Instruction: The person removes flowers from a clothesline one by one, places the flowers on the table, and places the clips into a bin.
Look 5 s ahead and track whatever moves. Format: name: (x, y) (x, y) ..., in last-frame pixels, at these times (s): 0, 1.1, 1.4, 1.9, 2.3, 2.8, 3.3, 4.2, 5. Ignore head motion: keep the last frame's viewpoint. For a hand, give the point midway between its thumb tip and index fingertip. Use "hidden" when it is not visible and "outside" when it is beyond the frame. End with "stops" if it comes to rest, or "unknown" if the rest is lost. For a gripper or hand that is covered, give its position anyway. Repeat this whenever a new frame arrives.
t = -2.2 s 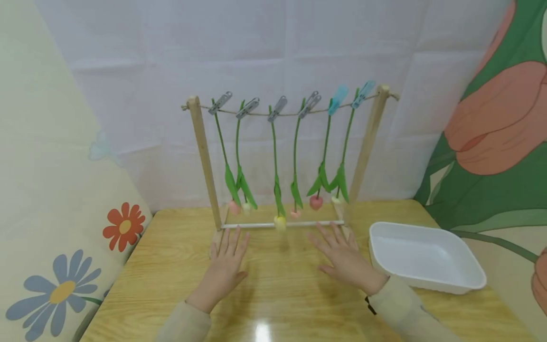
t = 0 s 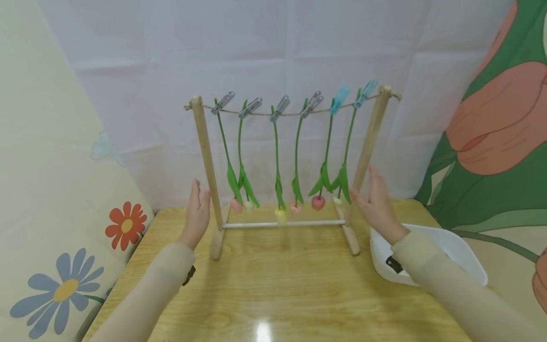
left hand: (200, 183) (196, 164) (199, 156) (209, 157) stops
right hand: (366, 177) (377, 148) (381, 142) (369, 142) stops

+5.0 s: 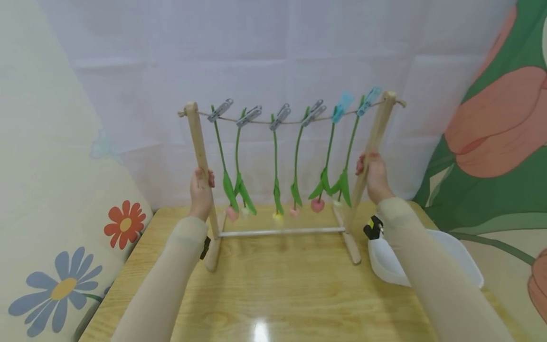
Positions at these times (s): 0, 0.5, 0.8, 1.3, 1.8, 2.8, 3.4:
left hand: (204, 170) (207, 169) (205, 170) (197, 179) (200, 183) (215, 159) (218, 146)
right hand: (372, 152) (372, 152) (370, 152) (383, 155) (391, 154) (341, 138) (285, 124)

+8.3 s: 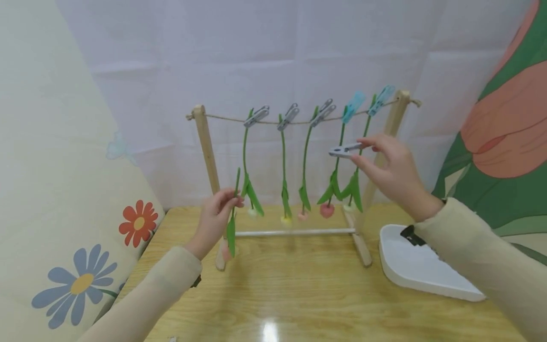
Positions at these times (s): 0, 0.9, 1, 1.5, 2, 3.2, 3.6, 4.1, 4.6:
pink tulip with green stem: (233, 216) (236, 228) (236, 229) (240, 232) (242, 236) (250, 238) (257, 243) (263, 248) (269, 254)
gray clothespin: (345, 150) (357, 173) (358, 175) (362, 185) (368, 198) (381, 214) (393, 219) (398, 223) (404, 230)
left hand: (240, 198) (245, 206) (246, 208) (251, 211) (258, 218) (269, 235) (275, 241) (281, 245) (291, 253)
right hand: (360, 151) (370, 172) (372, 176) (375, 187) (383, 199) (395, 216) (406, 220) (414, 224) (418, 231)

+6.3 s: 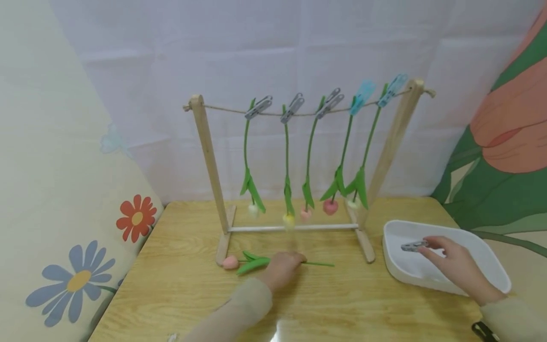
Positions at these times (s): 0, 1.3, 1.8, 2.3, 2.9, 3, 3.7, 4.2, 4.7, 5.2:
gray clothespin: (415, 246) (401, 257) (405, 263) (407, 265) stops
left hand: (306, 266) (301, 270) (299, 268) (297, 268) (284, 257) (283, 255) (270, 242) (262, 232) (256, 220) (252, 209)
right hand: (427, 247) (406, 260) (412, 267) (414, 267) (422, 255) (423, 252) (423, 246) (420, 241) (414, 238) (413, 230)

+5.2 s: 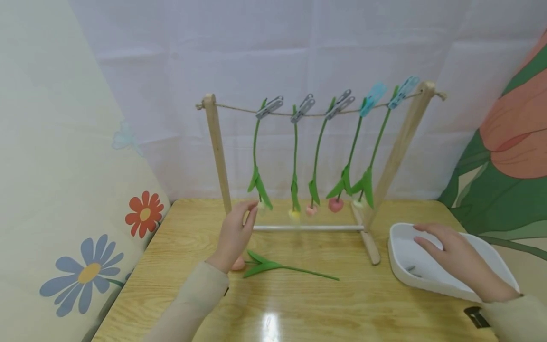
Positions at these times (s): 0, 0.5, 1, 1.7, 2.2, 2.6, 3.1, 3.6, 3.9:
left hand: (259, 207) (254, 196) (252, 188) (250, 174) (254, 159) (256, 146) (259, 140) (263, 143) unknown
right hand: (420, 233) (412, 230) (405, 224) (388, 206) (375, 198) (352, 187) (333, 172) (313, 157) unknown

